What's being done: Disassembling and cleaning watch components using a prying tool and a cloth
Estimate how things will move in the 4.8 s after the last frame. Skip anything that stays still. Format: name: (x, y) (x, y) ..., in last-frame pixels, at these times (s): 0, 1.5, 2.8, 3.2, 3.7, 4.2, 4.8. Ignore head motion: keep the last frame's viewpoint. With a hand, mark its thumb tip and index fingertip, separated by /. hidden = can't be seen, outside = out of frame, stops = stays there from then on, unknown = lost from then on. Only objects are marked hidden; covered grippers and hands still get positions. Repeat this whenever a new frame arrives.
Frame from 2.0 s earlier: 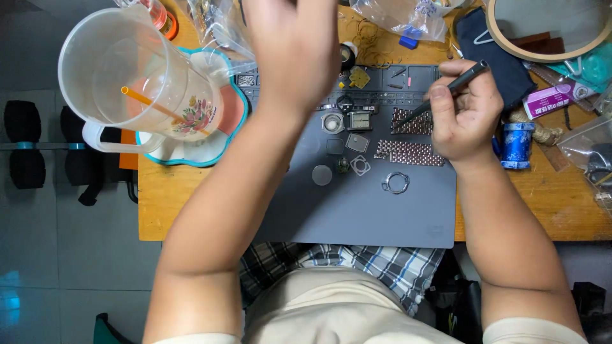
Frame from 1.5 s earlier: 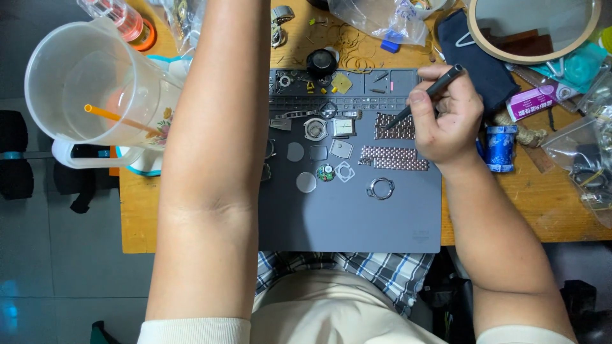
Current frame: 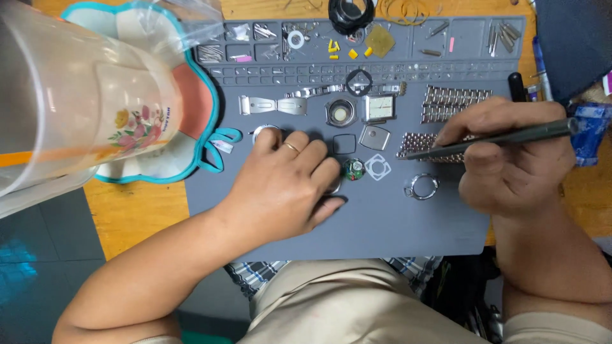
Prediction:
dark gray precision screwdriver: (490, 142) (453, 158) (448, 163) (378, 178) (369, 175) (367, 169) (374, 163)
green circuit watch movement: (354, 170) hidden (353, 168) (351, 171) (346, 176) (342, 175) (351, 168)
left hand: (343, 200)/(319, 174) (355, 162)/(350, 161) (349, 175)/(343, 154) (353, 176)/(337, 158) (355, 184)/(340, 162) (353, 179)/(339, 161) (354, 176)/(354, 157)
right hand: (475, 148)/(483, 123) (433, 164)/(433, 145) (423, 170)/(418, 157) (386, 173)/(377, 160) (368, 175)/(362, 163) (365, 174)/(361, 162) (370, 164)/(368, 147)

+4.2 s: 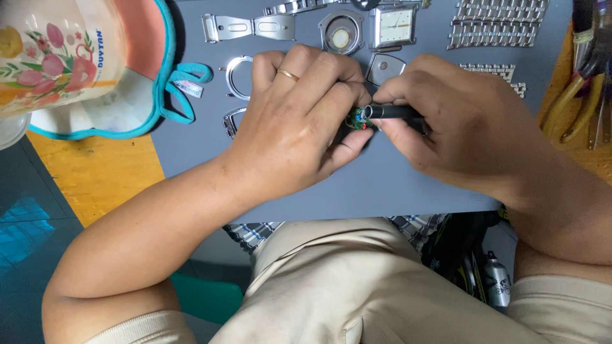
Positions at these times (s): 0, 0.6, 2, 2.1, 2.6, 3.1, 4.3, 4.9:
dark gray precision screwdriver: (390, 112) (401, 102) hidden hidden hidden (425, 72) hidden (438, 143)
green circuit watch movement: (359, 118) (371, 106) hidden hidden hidden (359, 105) (372, 107) (383, 121)
left hand: (373, 124)/(354, 100) (375, 120)/(376, 92) (345, 112)/(346, 119) (346, 112)/(341, 119) (355, 131)/(354, 114) (365, 117)/(355, 96) (367, 126)/(367, 98) (373, 122)/(379, 114)
right hand: (387, 118)/(383, 102) (397, 103)/(394, 79) unknown

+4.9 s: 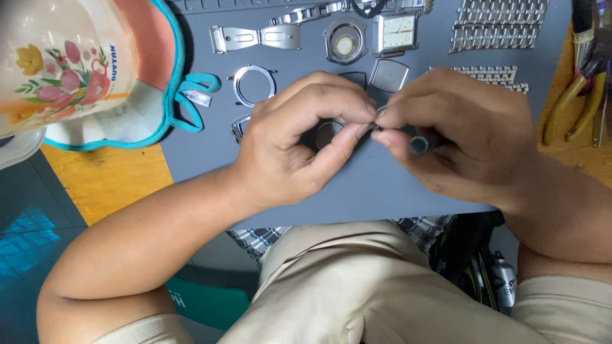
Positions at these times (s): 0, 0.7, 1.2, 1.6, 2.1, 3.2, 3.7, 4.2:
dark gray precision screwdriver: (426, 141) (420, 114) (418, 101) (416, 105) (446, 24) hidden (506, 32) (476, 75)
green circuit watch movement: (374, 122) (364, 142) (355, 146) (349, 148) stops
rectangular steel watch case with white dial: (396, 32) (396, 32) (396, 32) (396, 32) hidden (388, 15) (311, 87) (321, 142)
left hand: (364, 123)/(369, 115) (375, 164)/(370, 107) (373, 166)/(392, 127) (293, 136)/(292, 88) (356, 47)/(360, 36) (397, 25)/(361, 31) (309, 69)/(330, 77) (337, 157)/(364, 138)
right hand: (384, 140)/(385, 121) (423, 85)/(446, 37) (435, 106)/(415, 75) (430, 114)/(428, 97) (469, 38)/(463, 20) (494, 8)/(514, 13) (588, 9)/(539, 21) (506, 62)/(505, 43)

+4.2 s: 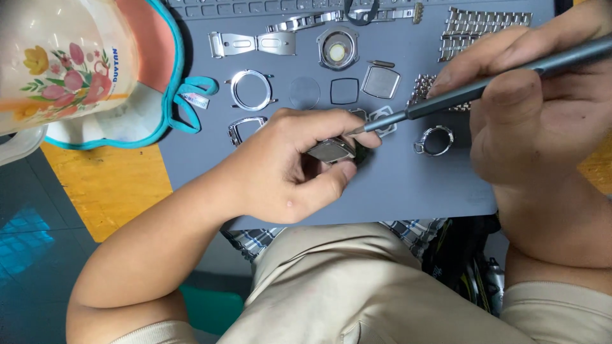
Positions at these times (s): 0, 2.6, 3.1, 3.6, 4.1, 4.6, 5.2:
dark gray precision screwdriver: (483, 89) hidden hidden outside (417, 103) (537, 54) (517, 51)
rectangular steel watch case with white dial: (332, 150) (328, 138) (342, 110) (320, 99) (319, 115) (289, 93) (288, 93)
left hand: (348, 165)/(374, 146) (359, 134)/(359, 98) (306, 52)/(388, 79) (344, 99)/(367, 89) (360, 118)/(359, 112) (330, 93)/(330, 87) (330, 91)/(326, 86)

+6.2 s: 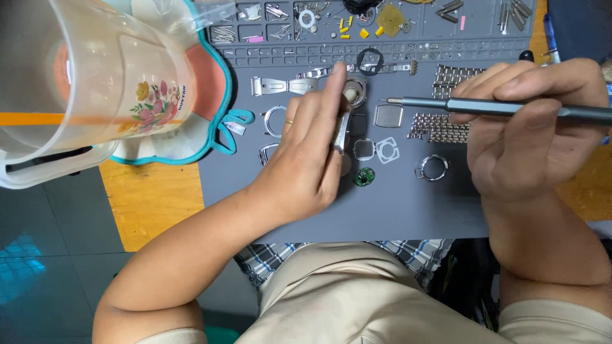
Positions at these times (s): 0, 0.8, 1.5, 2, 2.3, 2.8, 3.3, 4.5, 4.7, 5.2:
dark gray precision screwdriver: (502, 108) (477, 135) (407, 151) (403, 151) (399, 148) (376, 140) (366, 139) (377, 137) (376, 149) (384, 159)
rectangular steel watch case with white dial: (341, 132) (320, 112) (308, 103) (306, 101) (306, 100) (311, 95) (302, 93) (313, 115) (315, 119) (319, 131)
left hand: (330, 151)/(335, 74) (303, 92)/(353, 78) (277, 79)/(325, 62) (271, 79)/(328, 65) (272, 83)/(327, 66) (285, 92)/(327, 69) (276, 89)/(321, 64) (290, 94)/(339, 81) (306, 110)/(341, 92) (309, 110)/(350, 125)
right hand: (538, 107)/(512, 91) (482, 154)/(458, 129) (418, 171)/(407, 130) (419, 165)/(403, 134) (414, 167)/(404, 139) (396, 165)/(384, 142) (383, 166)/(378, 144) (403, 161)/(392, 145) (402, 173)/(388, 158) (411, 185)/(396, 164)

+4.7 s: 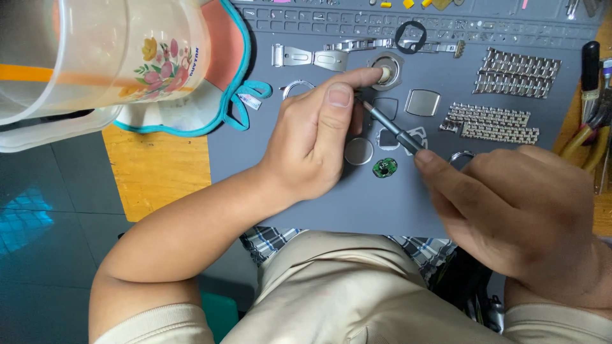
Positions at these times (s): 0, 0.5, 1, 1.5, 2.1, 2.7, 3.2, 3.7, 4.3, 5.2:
dark gray precision screwdriver: (409, 143) (415, 156) (433, 164) (451, 174) (470, 169) (452, 167) (476, 169) (480, 155) (487, 92) (528, 175)
rectangular steel watch case with white dial: (345, 104) (348, 119) (352, 133) (356, 140) (351, 140) (348, 129) (352, 148) (352, 135) (351, 89) (393, 104)
left hand: (339, 93)/(378, 74) (342, 93)/(382, 113) (345, 85)/(392, 133) (353, 96)/(394, 141) (352, 78)/(401, 143) (345, 67)/(399, 125) (362, 89)/(404, 156) (344, 71)/(418, 111) (341, 89)/(382, 39) (385, 119)/(379, 94)
right hand: (435, 174)/(423, 156) (443, 187)/(430, 163) (453, 181)/(437, 160) (456, 181)/(445, 162) (470, 175)/(458, 154) (461, 182)/(450, 158) (484, 182)/(462, 154) (515, 164)/(492, 152) (528, 147)/(490, 127) (573, 195)/(581, 178)

